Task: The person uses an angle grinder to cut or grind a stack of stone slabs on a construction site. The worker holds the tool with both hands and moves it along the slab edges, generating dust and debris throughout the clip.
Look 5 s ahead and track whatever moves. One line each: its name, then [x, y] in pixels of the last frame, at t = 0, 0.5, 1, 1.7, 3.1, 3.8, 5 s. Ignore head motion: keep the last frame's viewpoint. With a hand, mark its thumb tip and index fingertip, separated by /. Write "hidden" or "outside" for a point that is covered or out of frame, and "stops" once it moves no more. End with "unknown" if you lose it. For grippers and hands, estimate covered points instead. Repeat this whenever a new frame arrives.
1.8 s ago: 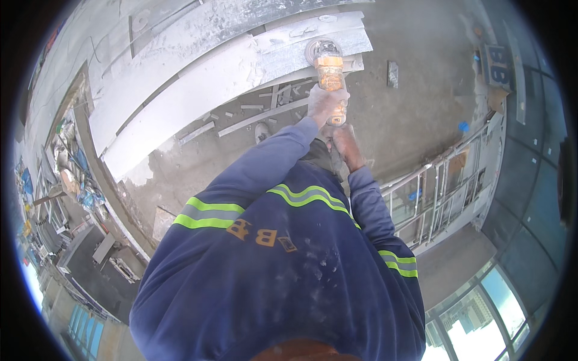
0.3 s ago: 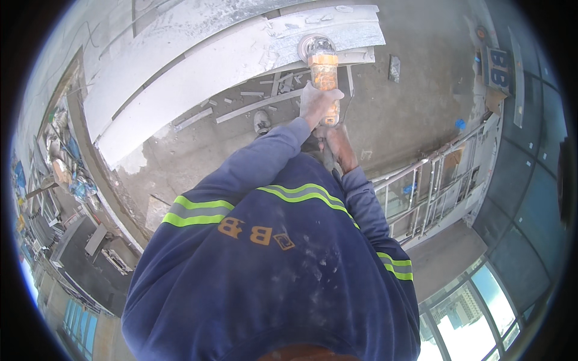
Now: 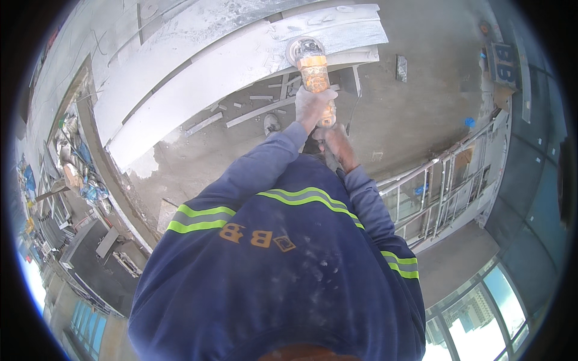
orange angle grinder: [315, 79] [327, 78] [322, 80] [324, 79] [347, 83] [327, 90] [368, 83]
left hand: [333, 94]/[326, 89] [341, 93]/[334, 88] [339, 93]/[333, 88] [341, 92]/[336, 88] [362, 99]/[355, 92] [350, 104]/[343, 98] [382, 99]/[375, 91]
right hand: [316, 135]/[317, 138] [323, 132]/[325, 136] [320, 133]/[322, 137] [322, 131]/[323, 133] [341, 134]/[341, 136] [332, 143]/[332, 140] [352, 129]/[351, 127]

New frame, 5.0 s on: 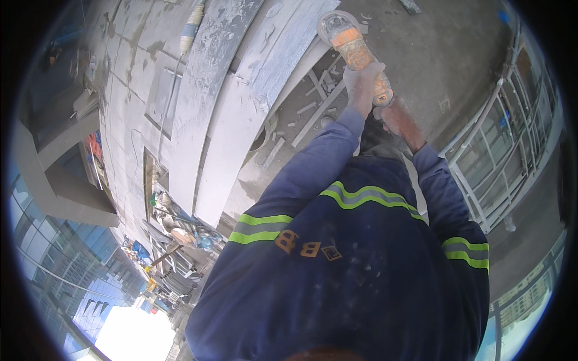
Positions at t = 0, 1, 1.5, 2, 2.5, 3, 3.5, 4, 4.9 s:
orange angle grinder: [358, 57] [343, 73] [330, 85] [328, 95] [314, 106] [312, 112] [314, 110] [311, 115] [359, 44]
left hand: [379, 66]/[370, 60] [365, 78]/[357, 73] [355, 89]/[347, 84] [349, 100]/[341, 96] [334, 112]/[328, 107] [331, 119]/[326, 114] [331, 118]/[326, 114] [332, 121]/[326, 117] [382, 50]/[372, 47]
right hand: [375, 113]/[375, 110] [367, 121]/[367, 120] [357, 131]/[358, 128] [351, 141]/[354, 138] [340, 150]/[344, 145] [339, 158]/[340, 153] [338, 156]/[341, 154] [339, 162]/[342, 157] [379, 98]/[380, 94]

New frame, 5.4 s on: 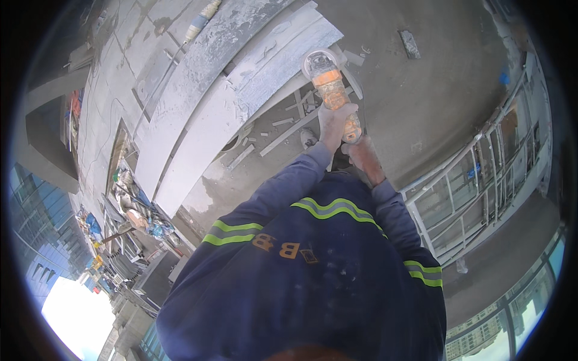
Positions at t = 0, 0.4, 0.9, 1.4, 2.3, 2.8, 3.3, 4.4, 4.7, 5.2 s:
orange angle grinder: [334, 96] [336, 97] [335, 94] [342, 90] [319, 110] [321, 105] [358, 73] [305, 116] [351, 78] [304, 119]
left hand: [353, 106]/[347, 99] [354, 107]/[346, 100] [354, 105]/[344, 99] [358, 102]/[348, 97] [339, 117]/[333, 112] [342, 113]/[334, 106] [375, 86]/[366, 80] [329, 121]/[323, 116] [369, 93]/[360, 86] [325, 123]/[319, 118]
right hand: [343, 144]/[346, 145] [345, 150]/[347, 151] [344, 149]/[344, 148] [348, 146]/[349, 148] [337, 160]/[338, 159] [338, 156]/[338, 154] [365, 128]/[366, 130] [330, 161]/[331, 156] [358, 134]/[359, 136] [328, 161]/[331, 153]

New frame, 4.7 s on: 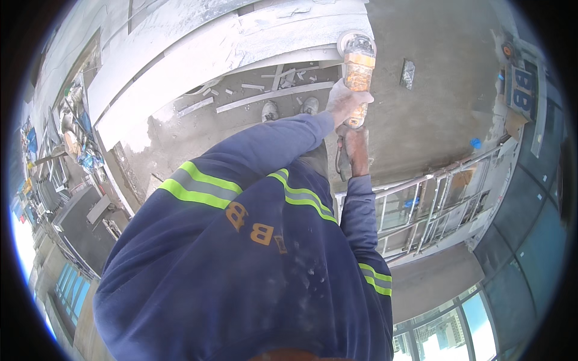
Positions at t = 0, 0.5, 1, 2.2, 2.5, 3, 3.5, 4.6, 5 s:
orange angle grinder: [358, 79] [292, 93] [374, 78] [308, 85] [304, 86] [289, 88] [284, 98] [312, 77] [376, 65]
left hand: [368, 99]/[361, 88] [314, 106]/[309, 99] [384, 97]/[377, 87] [323, 101]/[318, 93] [317, 104]/[313, 95] [302, 106]/[298, 97] [300, 110]/[293, 101] [332, 90]/[326, 85] [390, 81]/[383, 76]
right hand: [337, 129]/[336, 131] [296, 143]/[301, 136] [354, 125]/[352, 128] [293, 133]/[294, 132] [287, 134]/[287, 134] [276, 139]/[280, 136] [287, 145]/[286, 142] [316, 134]/[317, 134] [366, 117]/[365, 121]

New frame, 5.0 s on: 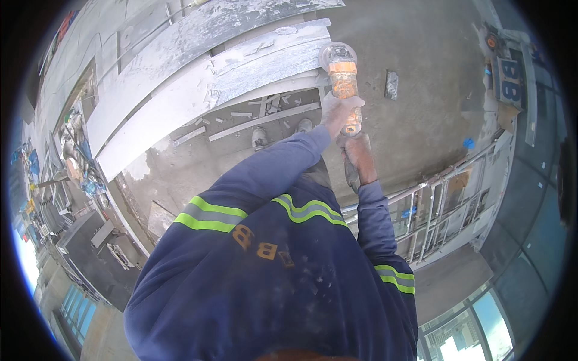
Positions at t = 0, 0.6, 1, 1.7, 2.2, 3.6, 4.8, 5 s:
orange angle grinder: [344, 88] [327, 90] [284, 100] [279, 103] [284, 103] [309, 96] [257, 107] [243, 114]
left hand: [359, 102]/[353, 96] [346, 103]/[339, 98] [303, 111]/[298, 106] [296, 116]/[293, 110] [300, 116]/[296, 110] [321, 108]/[318, 104] [273, 119]/[270, 114] [260, 124]/[257, 120]
right hand: [339, 140]/[339, 144] [329, 143]/[328, 146] [293, 153]/[295, 154] [282, 157]/[284, 157] [287, 159]/[289, 162] [303, 151]/[303, 151] [265, 161]/[266, 158] [254, 166]/[259, 162]

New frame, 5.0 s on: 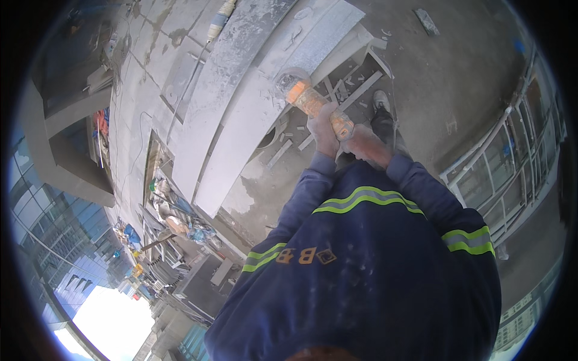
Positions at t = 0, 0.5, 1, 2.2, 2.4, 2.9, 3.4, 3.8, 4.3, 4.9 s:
orange angle grinder: [313, 103] [371, 33] [364, 46] [365, 47] [353, 62] [322, 100] [384, 43] [382, 54] [467, 44] [512, 44]
left hand: [333, 103]/[329, 102] [390, 37]/[383, 35] [386, 51]/[379, 49] [383, 52]/[377, 50] [371, 64]/[365, 62] [342, 100]/[338, 98] [402, 52]/[396, 50] [401, 57]/[395, 55] [467, 37]/[470, 41] [455, 55]/[445, 57]
right hand: [348, 147]/[351, 141] [390, 81]/[393, 86] [386, 97]/[387, 98] [385, 96]/[387, 98] [377, 109]/[380, 109] [357, 137]/[362, 132] [405, 96]/[406, 99] [405, 97]/[407, 96] [465, 100]/[454, 89] [495, 53]/[497, 58]

